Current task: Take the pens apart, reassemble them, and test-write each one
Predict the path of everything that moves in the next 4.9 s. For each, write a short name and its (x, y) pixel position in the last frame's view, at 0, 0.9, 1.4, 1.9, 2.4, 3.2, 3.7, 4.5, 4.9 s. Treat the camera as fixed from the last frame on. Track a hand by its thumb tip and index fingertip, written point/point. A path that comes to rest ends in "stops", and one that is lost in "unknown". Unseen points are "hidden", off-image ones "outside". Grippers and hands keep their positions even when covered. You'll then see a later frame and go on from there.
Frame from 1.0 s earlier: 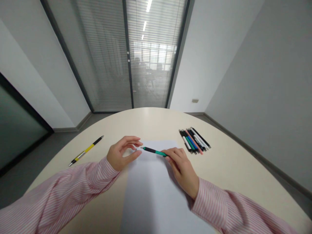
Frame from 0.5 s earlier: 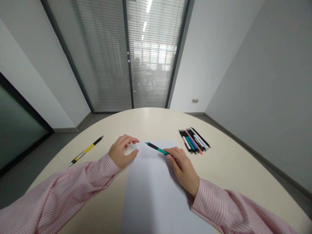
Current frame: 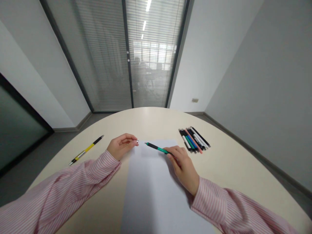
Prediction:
green pen with black grip: (160, 150) (157, 153) (158, 156) (159, 155) (159, 157) (159, 158) (159, 156) (159, 155) (164, 143)
silver tip cone of green pen: (137, 141) (141, 149) (142, 151) (142, 152) (143, 153) (143, 154) (142, 151) (142, 151) (148, 156)
left hand: (138, 143)/(136, 141) (142, 151)/(140, 148) (143, 153)/(141, 150) (142, 154)/(142, 151) (142, 155)/(142, 152) (143, 155)/(142, 152) (142, 153)/(142, 150) (142, 152)/(141, 150) (144, 158)/(142, 156)
right hand: (169, 154)/(162, 152) (168, 157)/(161, 153) (165, 160)/(164, 158) (166, 157)/(164, 159) (165, 157)/(164, 162) (163, 158)/(164, 160) (163, 160)/(164, 156) (168, 154)/(169, 167) (172, 130)/(169, 136)

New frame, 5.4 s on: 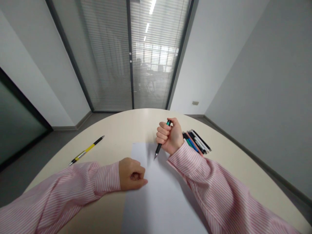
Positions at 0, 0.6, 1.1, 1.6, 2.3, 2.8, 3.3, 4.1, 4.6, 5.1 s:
green pen with black grip: (163, 137) (147, 130) (145, 133) (144, 133) (144, 132) (144, 132) (155, 131) (163, 147) (198, 138) (201, 139)
silver tip cone of green pen: (156, 157) (135, 139) hidden hidden hidden hidden (139, 134) (154, 168) (195, 156) hidden
right hand: (168, 117)/(171, 129) (147, 118)/(141, 129) (135, 136)/(139, 139) (136, 138)/(139, 141) (137, 138)/(140, 140) (138, 138)/(141, 140) (148, 124)/(145, 133) (168, 126)/(167, 145) (203, 120)/(194, 124) unknown

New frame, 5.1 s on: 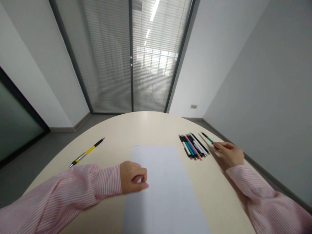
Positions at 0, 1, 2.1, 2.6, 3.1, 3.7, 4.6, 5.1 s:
yellow pen with black grip: (88, 151) (88, 151) (88, 151) (119, 151) (152, 150) (156, 156) (159, 159) (159, 160)
silver tip cone of yellow pen: (104, 138) (104, 138) hidden hidden (137, 149) (140, 156) (143, 160) (142, 161)
left hand: (147, 186)/(141, 184) (148, 186)/(142, 185) (131, 144)/(130, 143) (111, 137)/(114, 135) (138, 150)/(135, 149) (143, 159)/(140, 156) (143, 163)/(142, 158) (143, 161)/(142, 163)

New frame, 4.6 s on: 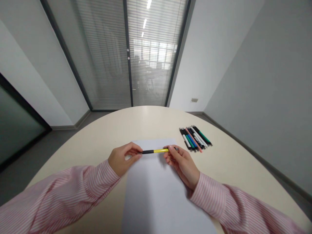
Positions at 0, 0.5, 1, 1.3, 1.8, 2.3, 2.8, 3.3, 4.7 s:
left hand: (142, 155)/(141, 151) (141, 153)/(141, 155) (142, 156)/(141, 149) (142, 155)/(141, 152) (142, 155)/(141, 152) (141, 156)/(143, 154) (141, 154)/(139, 150) (135, 152)/(140, 149) (134, 155)/(146, 154)

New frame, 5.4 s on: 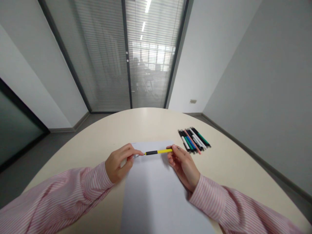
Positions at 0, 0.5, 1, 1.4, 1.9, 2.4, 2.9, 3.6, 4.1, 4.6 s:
yellow pen with black grip: (161, 151) (163, 149) (163, 149) (161, 151) (167, 145) (165, 144) (157, 148) (155, 162) stops
thin ink refill: hidden hidden hidden (142, 153) (139, 159) (143, 165) stops
left hand: (133, 157)/(143, 155) (138, 159)/(140, 160) (138, 160)/(140, 160) (136, 156)/(137, 154) (132, 177)/(135, 176) (139, 185)/(144, 180) (138, 187)/(145, 182) (142, 199)/(146, 197) (147, 209)/(136, 214) (141, 215)/(133, 218)
right hand: (173, 146)/(168, 148) (174, 145)/(170, 147) (174, 145)/(170, 147) (172, 146)/(168, 149) (175, 147)/(174, 149) (173, 148)/(173, 150) (168, 153)/(168, 151) (156, 176)/(155, 179) (149, 216)/(162, 221) (143, 233)/(155, 233)

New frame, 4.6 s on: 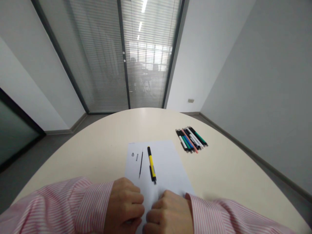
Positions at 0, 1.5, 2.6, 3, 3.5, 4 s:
yellow pen with black grip: (152, 164) (156, 151) (150, 165) (148, 167) (149, 168) (151, 159)
thin ink refill: (141, 164) (142, 162) (121, 138) (130, 147) hidden hidden
left hand: (140, 216)/(132, 220) (140, 175)/(146, 172) (116, 136)/(114, 134) (127, 145)/(128, 144) (135, 155)/(135, 152) (136, 157)/(138, 153)
right hand: outside/(155, 233) (156, 164)/(157, 156) (157, 177)/(152, 171) (157, 178)/(151, 172) (156, 179)/(150, 173) (156, 171)/(154, 165)

